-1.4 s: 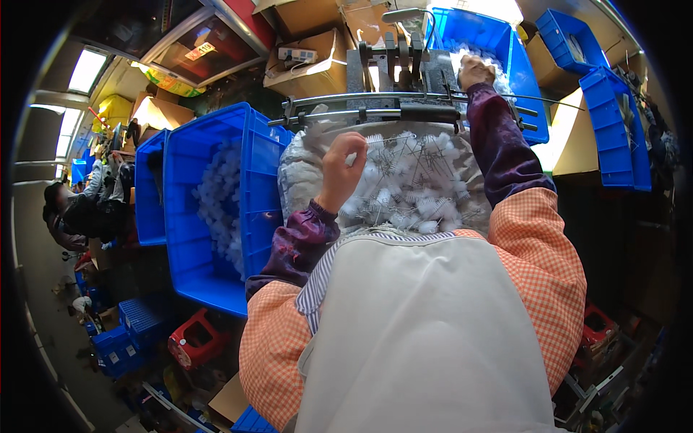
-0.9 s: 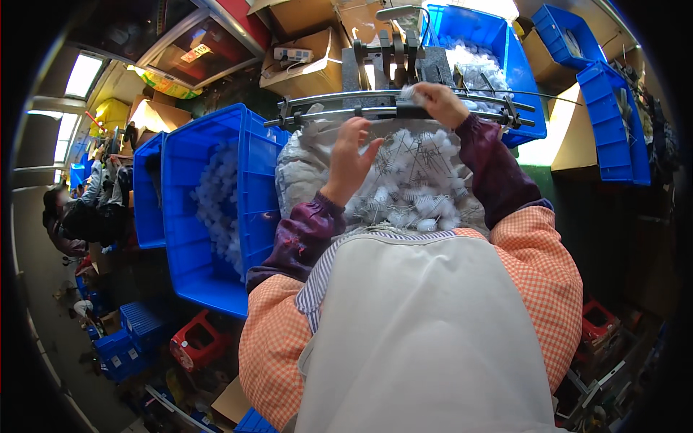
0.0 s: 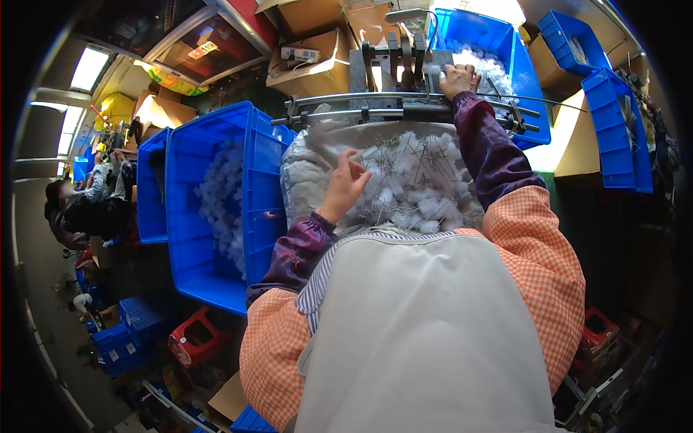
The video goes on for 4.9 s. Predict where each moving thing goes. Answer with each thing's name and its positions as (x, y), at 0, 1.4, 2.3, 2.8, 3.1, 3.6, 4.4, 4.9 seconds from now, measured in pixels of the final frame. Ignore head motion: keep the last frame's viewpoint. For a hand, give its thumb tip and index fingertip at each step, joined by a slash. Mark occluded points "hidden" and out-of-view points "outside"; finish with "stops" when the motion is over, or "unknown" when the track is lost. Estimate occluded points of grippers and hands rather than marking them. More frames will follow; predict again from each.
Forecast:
machine sliding carriage with black sleeve: (431, 111) (431, 111) (431, 111) (431, 111) (428, 111) (411, 111) (431, 112) (431, 112)
small white wire-stem brush: hidden (416, 128) (431, 68) (433, 68) (430, 69) (415, 69) hidden hidden
small white wire-stem brush: hidden hidden hidden hidden hidden (361, 176) (393, 136) (430, 68)
left hand: (368, 171)/(360, 161) (395, 143)/(398, 133) (361, 161)/(361, 154) (365, 170)/(363, 149) (363, 187)/(350, 160) (351, 184)/(353, 172) (386, 143)/(383, 131) (368, 177)/(364, 171)
right hand: (442, 76)/(445, 69) (422, 122)/(412, 102) (437, 73)/(437, 68) (437, 72)/(442, 68) (438, 80)/(443, 73) (425, 78)/(429, 72) (405, 128)/(395, 119) (434, 71)/(435, 67)

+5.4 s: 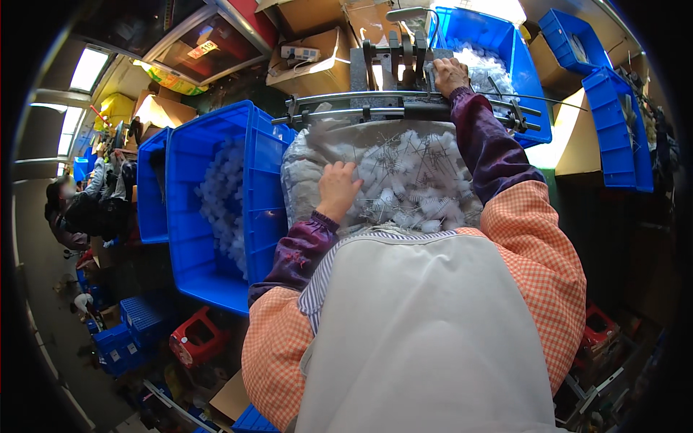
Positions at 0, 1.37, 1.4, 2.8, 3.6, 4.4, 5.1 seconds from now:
machine sliding carriage with black sleeve: (432, 110) (394, 111) (400, 111) (433, 111) stops
small white wire-stem brush: (430, 67) (408, 68) (408, 68) hidden hidden hidden hidden
small white wire-stem brush: hidden (367, 154) (368, 154) (433, 67) (435, 68) (441, 68) hidden
small white wire-stem brush: hidden hidden hidden hidden hidden (369, 149) (414, 97)
left hand: (360, 181)/(353, 168) (354, 160)/(360, 146) (355, 158)/(360, 145) (357, 181)/(349, 173) (354, 168)/(354, 156) (361, 155)/(361, 143) (384, 147)/(377, 131)
right hand: (434, 69)/(436, 66) (417, 76)/(421, 69) (418, 76)/(422, 69) (438, 71)/(438, 65) (443, 76)/(449, 69) (445, 73)/(447, 68) (421, 98)/(416, 92)

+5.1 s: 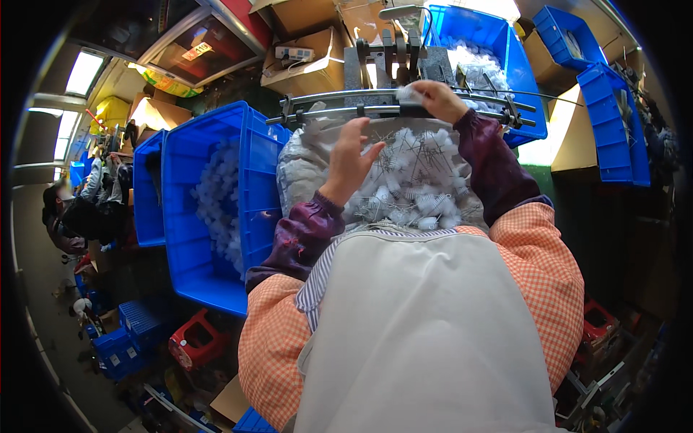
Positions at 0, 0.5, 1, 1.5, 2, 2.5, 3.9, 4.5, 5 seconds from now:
machine sliding carriage with black sleeve: (427, 109) (427, 109) (427, 109) (421, 109) (410, 108) (429, 108) (429, 108) (394, 108) (428, 108)
small white wire-stem brush: (408, 95) (427, 65) (424, 65) (422, 65) (414, 65) (470, 51) hidden hidden hidden
small white wire-stem brush: hidden hidden hidden hidden (366, 161) (382, 153) (425, 65) (402, 64) (441, 65)
small white wire-stem brush: hidden hidden hidden hidden hidden hidden hidden (365, 157) (350, 147)
left hand: (379, 146)/(372, 129) (356, 192)/(354, 189) (338, 177)/(338, 174) (364, 179)/(362, 177) (358, 173)/(359, 169) (369, 165)/(376, 153) (370, 178)/(363, 167) (358, 162)/(356, 157) (340, 153)/(339, 144)
right hand: (415, 96)/(410, 91) (432, 68)/(432, 63) (429, 67)/(429, 61) (430, 74)/(435, 69) (424, 75)/(429, 68) (475, 63)/(482, 57) (429, 66)/(432, 61) (412, 72)/(417, 67) (443, 70)/(444, 64)

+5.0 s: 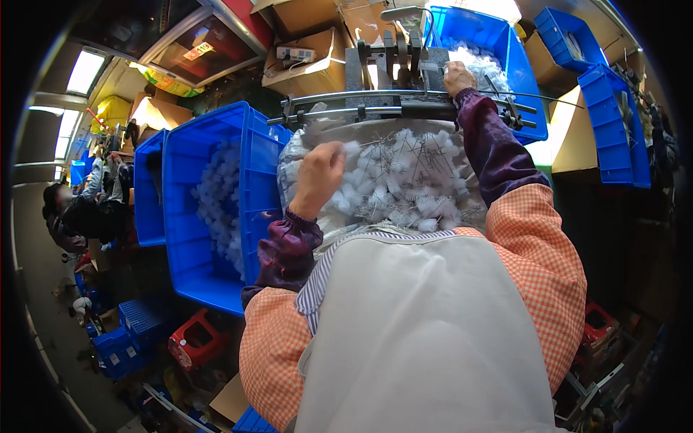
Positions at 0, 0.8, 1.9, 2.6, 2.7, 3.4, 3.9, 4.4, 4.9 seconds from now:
machine sliding carriage with black sleeve: (429, 109) (429, 109) (429, 109) (429, 109) (429, 109) (429, 109) (398, 109) (429, 111) (429, 111)
small white wire-stem brush: (351, 148) (431, 68) (431, 66) (428, 67) (428, 67) (428, 67) (407, 66) (459, 58) hidden
small white wire-stem brush: hidden hidden hidden hidden hidden hidden (354, 157) (368, 156) (416, 90)
left hand: (342, 154)/(340, 146) (394, 192)/(390, 171) (358, 178)/(349, 168) (347, 194)/(344, 183) (344, 191)/(343, 181) (325, 184)/(329, 169) (340, 171)/(345, 161) (363, 159)/(361, 151) (378, 151)/(365, 136)
right hand: (444, 72)/(445, 66) (431, 73)/(430, 66) (436, 70)/(437, 63) (431, 71)/(432, 63) (430, 71)/(431, 63) (439, 76)/(444, 68) (414, 75)/(419, 69) (463, 67)/(465, 61) (418, 96)/(413, 89)

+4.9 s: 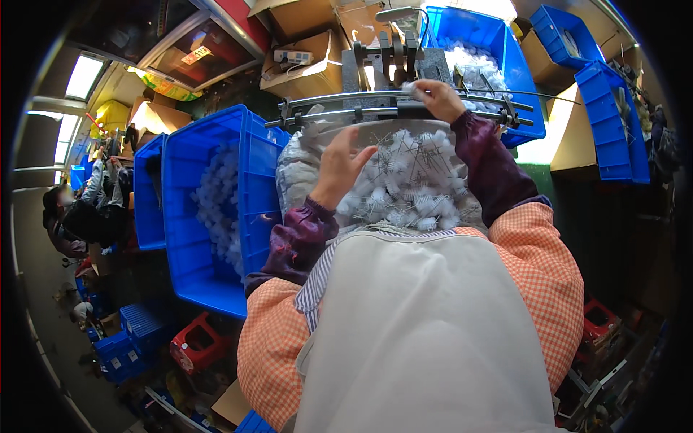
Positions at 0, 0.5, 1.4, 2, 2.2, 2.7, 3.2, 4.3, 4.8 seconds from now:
machine sliding carriage with black sleeve: (426, 110) (426, 110) (411, 110) (425, 110) stops
small white wire-stem brush: (412, 90) (423, 68) (413, 67) (433, 67) (453, 57) hidden hidden hidden hidden
small white wire-stem brush: hidden hidden hidden (340, 177) (357, 172) (402, 103) (430, 67) stops
left hand: (374, 151)/(361, 136) (356, 197)/(346, 186) (356, 202)/(348, 189) (331, 182)/(332, 171) (350, 175)/(351, 167) (372, 157)/(365, 139) (351, 209)/(341, 198) (347, 191)/(356, 175) (345, 183)/(351, 168)
right hand: (414, 96)/(408, 88) (427, 69)/(427, 63) (422, 77)/(428, 70) (440, 73)/(441, 67) (459, 67)/(461, 60) (409, 107)/(403, 103) (434, 72)/(434, 67) (425, 67)/(426, 63) (433, 69)/(437, 64)

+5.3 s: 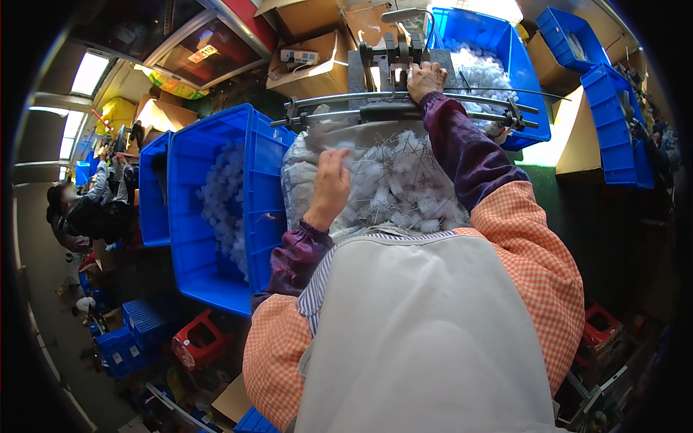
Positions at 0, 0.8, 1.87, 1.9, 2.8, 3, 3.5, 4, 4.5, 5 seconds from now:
machine sliding carriage with black sleeve: (390, 111) (430, 111) (430, 111) (430, 111) (430, 111) (418, 111) (419, 111) (431, 111) stops
small white wire-stem brush: (346, 148) (386, 140) (428, 67) (428, 68) (429, 69) (421, 68) (421, 69) hidden hidden hidden
small white wire-stem brush: hidden hidden hidden hidden hidden hidden (367, 160) (387, 144) (431, 68) (429, 68)
left hand: (343, 166)/(347, 151) (380, 144)/(382, 129) (348, 189)/(349, 172) (348, 188)/(348, 171) (345, 178)/(348, 165) (352, 171)/(356, 159) (364, 169)/(361, 157) (391, 151)/(386, 136) (391, 218)/(394, 195) (380, 206)/(382, 203)
right hand: (413, 76)/(417, 71) (466, 77)/(470, 65) (432, 70)/(434, 67) (432, 70)/(434, 67) (440, 77)/(444, 69) (429, 77)/(435, 71) (433, 76)/(436, 71) (457, 82)/(457, 69) (436, 72)/(434, 66) (435, 71)/(434, 67)

